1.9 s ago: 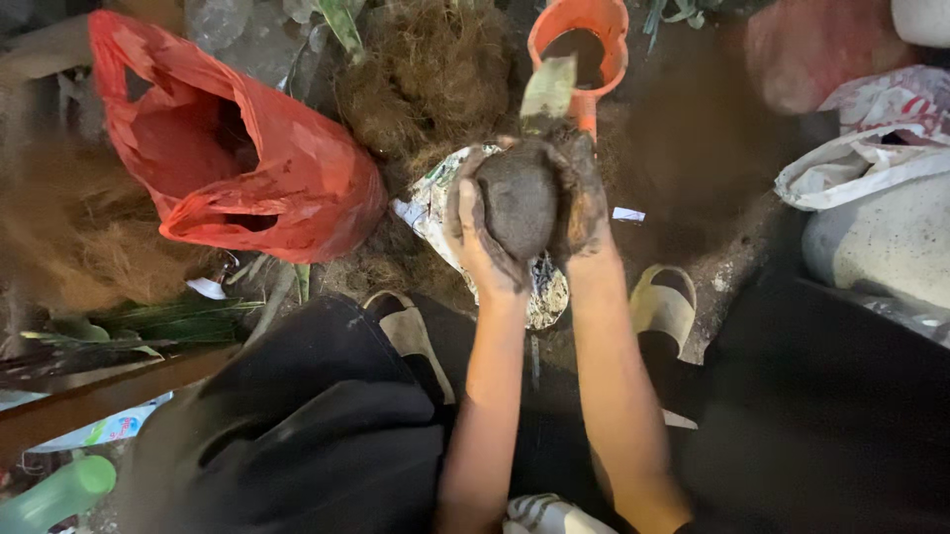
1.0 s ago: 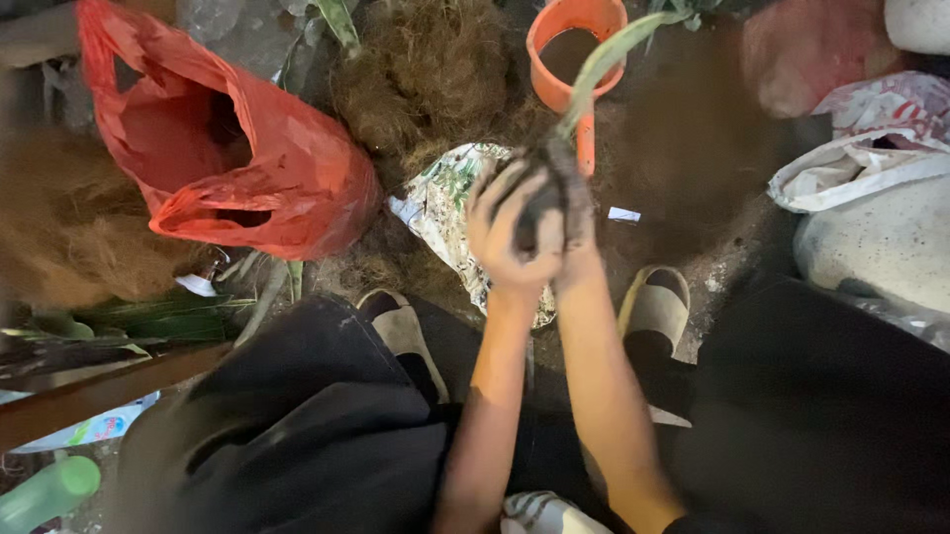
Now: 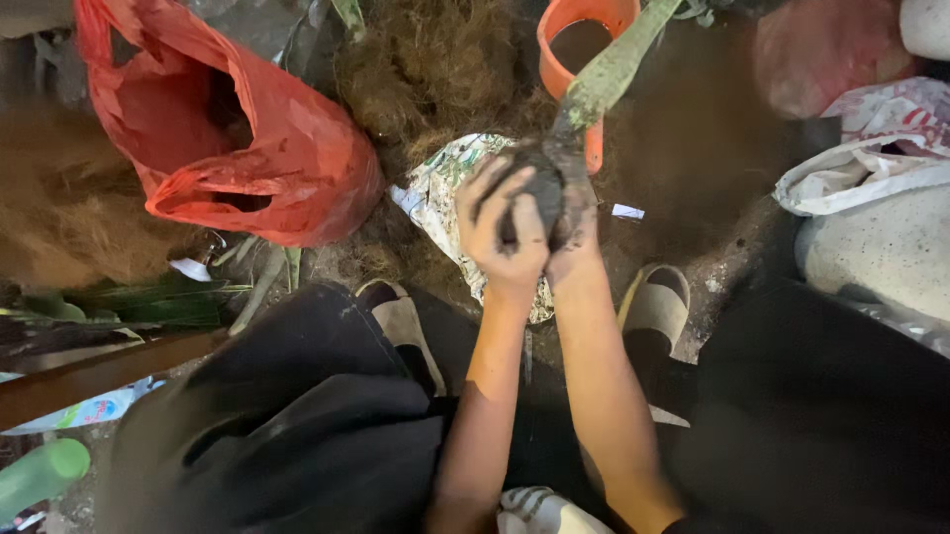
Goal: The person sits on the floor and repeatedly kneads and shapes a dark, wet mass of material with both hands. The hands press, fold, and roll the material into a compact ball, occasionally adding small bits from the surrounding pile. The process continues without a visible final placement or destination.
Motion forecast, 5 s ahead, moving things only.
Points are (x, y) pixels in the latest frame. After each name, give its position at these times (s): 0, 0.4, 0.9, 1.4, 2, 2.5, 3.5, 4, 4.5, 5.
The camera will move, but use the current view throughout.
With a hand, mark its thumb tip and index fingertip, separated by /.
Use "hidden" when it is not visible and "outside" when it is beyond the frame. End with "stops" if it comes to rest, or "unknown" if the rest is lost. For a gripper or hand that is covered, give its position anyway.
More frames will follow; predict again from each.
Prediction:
soil ball with snake plant leaf: (531, 193) (542, 201) (534, 191) (545, 194) (544, 195) (542, 187) (531, 181) (546, 190) (533, 198) (488, 190)
left hand: (523, 195)/(523, 170) (501, 204)/(474, 172) (469, 189)/(469, 141) (478, 184)/(504, 146) (511, 202)/(487, 163) (523, 187)/(461, 152) (495, 168)/(463, 139) (492, 168)/(470, 141) (508, 176)/(496, 150) (437, 183)/(470, 161)
right hand: (559, 149)/(535, 144) (593, 147)/(566, 123) (581, 160)/(547, 137) (600, 146)/(564, 129) (576, 158)/(563, 136) (565, 145)/(529, 139) (554, 140)/(524, 127) (569, 140)/(537, 133) (543, 159)/(538, 142) (557, 199)/(562, 189)

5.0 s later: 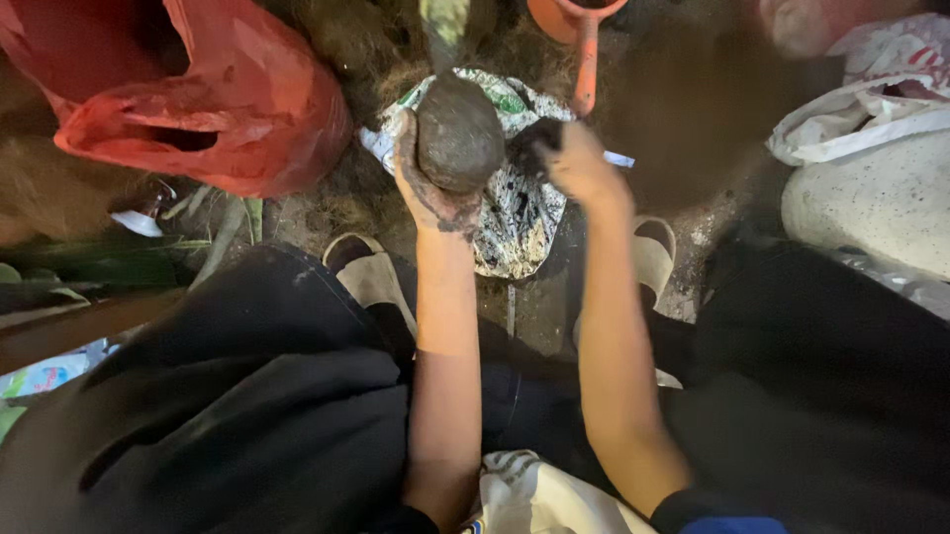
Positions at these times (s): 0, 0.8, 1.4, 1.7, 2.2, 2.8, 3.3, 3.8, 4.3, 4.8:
small clump of wet soil: hidden hidden hidden hidden hidden hidden hidden (525, 171) (549, 143) hidden
left hand: (401, 124)/(438, 100) (389, 125)/(416, 99) (397, 125)/(428, 102) (414, 124)/(443, 99) (419, 124)/(445, 102) (415, 136)/(438, 115) (405, 132)/(436, 106) (409, 132)/(438, 103) (409, 132)/(438, 106) (395, 130)/(431, 106)
right hand: (535, 146)/(541, 136) (474, 155)/(484, 140) (481, 181)/(483, 157) (485, 200)/(489, 157) (491, 200)/(500, 172) (468, 192)/(469, 159) (492, 176)/(500, 163) (529, 166)/(513, 155) (544, 136)/(545, 148) (469, 158)/(468, 109)

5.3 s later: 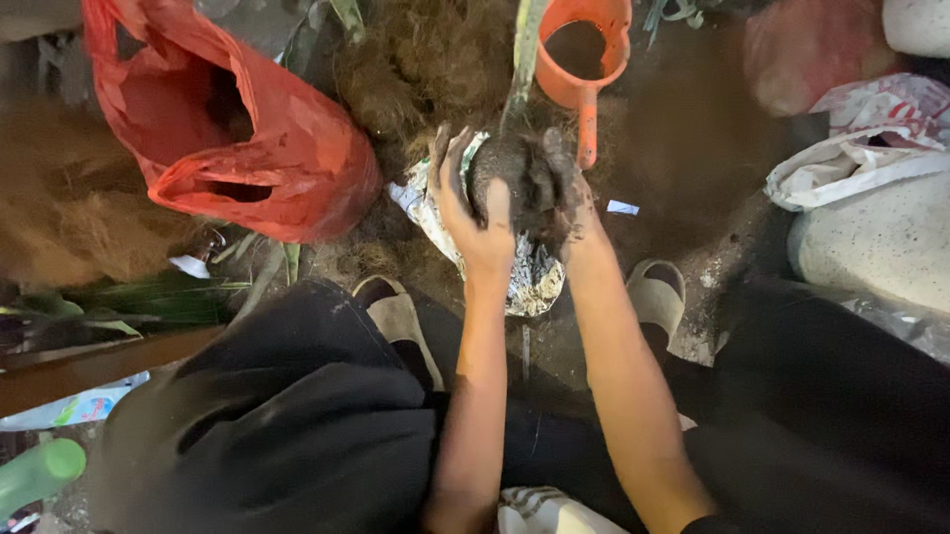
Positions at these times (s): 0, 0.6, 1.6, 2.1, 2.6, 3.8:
soil ball with snake plant leaf: (506, 181) (520, 180) (550, 177) (528, 170) (531, 189) (566, 177)
left hand: (501, 174)/(460, 134) (489, 157)/(486, 128) (532, 165)/(542, 133) (523, 170)/(503, 131) (544, 181)/(526, 158) (580, 211)/(536, 152)
right hand: (559, 145)/(523, 147) (552, 127)/(521, 124) (579, 129)/(568, 100) (597, 109)/(532, 106) (571, 135)/(541, 119) (616, 117)/(572, 105)

